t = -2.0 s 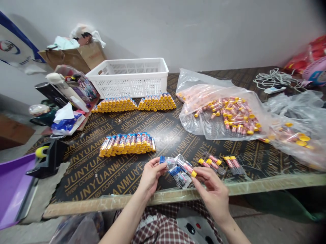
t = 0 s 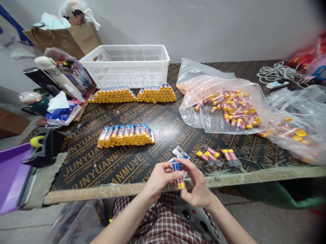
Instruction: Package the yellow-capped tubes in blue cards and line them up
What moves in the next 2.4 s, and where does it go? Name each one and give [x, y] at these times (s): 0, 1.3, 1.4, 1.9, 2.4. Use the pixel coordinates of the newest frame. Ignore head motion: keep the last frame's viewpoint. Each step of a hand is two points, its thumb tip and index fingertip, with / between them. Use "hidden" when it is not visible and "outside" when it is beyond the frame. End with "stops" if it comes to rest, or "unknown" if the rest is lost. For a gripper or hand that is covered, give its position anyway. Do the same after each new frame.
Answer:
stack of packaged tubes: [126, 136] [126, 136] [126, 136] [125, 135] [120, 128]
left hand: [186, 174]/[183, 170] [86, 132]/[95, 132] [94, 138]/[99, 136] [119, 147]/[100, 134] [114, 137]/[97, 128]
right hand: [186, 188]/[180, 161] [146, 143]/[153, 123] [145, 144]/[152, 123] [138, 142]/[151, 123] [133, 134]/[142, 117]

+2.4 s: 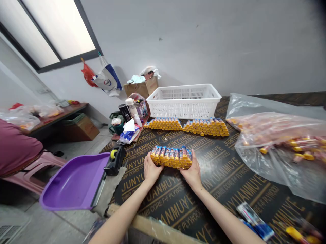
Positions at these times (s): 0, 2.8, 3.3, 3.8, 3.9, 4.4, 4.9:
stack of packaged tubes: [171, 157] [152, 136] stops
heap of loose yellow-capped tubes: [303, 148] outside outside outside outside outside outside
right hand: [181, 166]/[193, 150] [308, 202]/[305, 188] outside outside outside outside outside

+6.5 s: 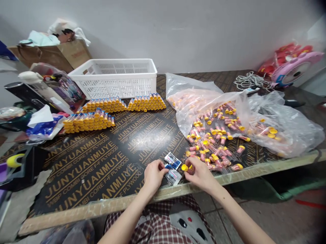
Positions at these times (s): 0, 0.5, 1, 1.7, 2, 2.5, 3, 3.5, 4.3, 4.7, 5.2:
yellow-capped tube: [187, 168] [183, 164] [172, 161] [158, 168] [157, 169] [161, 175] [161, 174] [139, 151] [142, 152] stops
blue printed sleeve: [172, 174] [170, 173] [156, 158] [153, 161] [155, 162] [163, 172] [161, 172] [140, 148] [142, 150] stops
yellow-capped tube: hidden hidden hidden hidden hidden hidden hidden [192, 166] [187, 164] [174, 163] [172, 166]
blue printed sleeve: hidden hidden hidden hidden hidden hidden hidden hidden [169, 172] [157, 159] [155, 160]
left hand: [167, 170]/[165, 170] [165, 170]/[164, 172] [158, 160]/[156, 157] [148, 153]/[150, 159] [158, 160]/[156, 155] [169, 172]/[169, 169] [169, 172]/[169, 170] [147, 149]/[139, 144] [165, 171]/[163, 173] [157, 159]/[154, 159] [150, 155]/[152, 159]
right hand: [187, 171]/[186, 168] [186, 168]/[186, 165] [181, 171]/[180, 163] [172, 179]/[166, 171] [172, 177]/[167, 164] [172, 187]/[165, 161] [171, 188]/[165, 160] [191, 167]/[188, 164] [190, 166]/[187, 162] [181, 171]/[179, 165] [178, 176]/[174, 168]

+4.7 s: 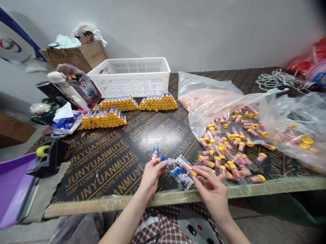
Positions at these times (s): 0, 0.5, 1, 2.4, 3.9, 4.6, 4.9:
yellow-capped tube: [187, 167] [184, 171] [176, 176] [182, 184] [148, 156] stops
blue printed sleeve: [168, 162] [166, 163] [167, 167] [180, 179] [148, 154] stops
yellow-capped tube: hidden hidden hidden hidden [206, 160] [198, 167] [189, 170]
blue printed sleeve: hidden hidden hidden hidden [182, 176] [174, 168] [169, 162]
left hand: [169, 162]/[165, 161] [162, 157]/[163, 161] [161, 156]/[164, 162] [185, 179]/[186, 179] [180, 177]/[176, 178] [174, 168]/[167, 165] [168, 160]/[166, 161]
right hand: [195, 178]/[192, 171] [191, 183]/[188, 174] [187, 189]/[180, 181] [188, 197]/[184, 167] [205, 163]/[203, 159] [201, 173]/[201, 169] [196, 180]/[196, 171]

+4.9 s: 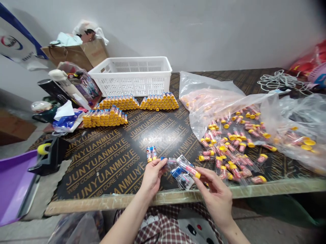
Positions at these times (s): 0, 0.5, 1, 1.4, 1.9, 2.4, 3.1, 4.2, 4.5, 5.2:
yellow-capped tube: [190, 169] [184, 174] [179, 179] [181, 184] [181, 184] [153, 157] [156, 153] stops
blue printed sleeve: [170, 162] [170, 164] [176, 171] [180, 179] [180, 179] [152, 153] [156, 151] stops
yellow-capped tube: hidden hidden hidden [205, 181] [205, 181] [205, 181] [205, 180] [195, 166] [188, 168] [183, 171]
left hand: [169, 159]/[167, 161] [164, 157]/[165, 162] [179, 170]/[178, 167] [185, 179]/[183, 179] [184, 179]/[183, 179] [158, 154]/[151, 151] [170, 163]/[165, 166] [173, 163]/[168, 159] [165, 157]/[164, 160] [165, 159]/[164, 160]
right hand: [197, 180]/[197, 171] [191, 184]/[189, 177] [187, 187]/[186, 165] [188, 197]/[183, 167] unknown

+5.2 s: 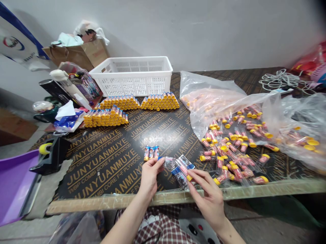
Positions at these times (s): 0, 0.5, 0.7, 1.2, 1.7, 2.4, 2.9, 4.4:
yellow-capped tube: [184, 171] [183, 176] [173, 184] [176, 193] [177, 193] [142, 153] [143, 150] [144, 154]
blue printed sleeve: [169, 163] [166, 167] [164, 174] [174, 187] [175, 187] [142, 151] [143, 148] [144, 152]
left hand: [166, 159]/[164, 160] [160, 160]/[161, 163] [161, 162]/[162, 162] [180, 185]/[180, 181] [183, 187]/[182, 184] [147, 151]/[140, 146] [152, 150]/[144, 143] [174, 164]/[170, 161]
right hand: [192, 183]/[187, 172] [191, 187]/[186, 177] [185, 193]/[177, 183] [184, 201]/[179, 171] [185, 203]/[181, 171] unknown

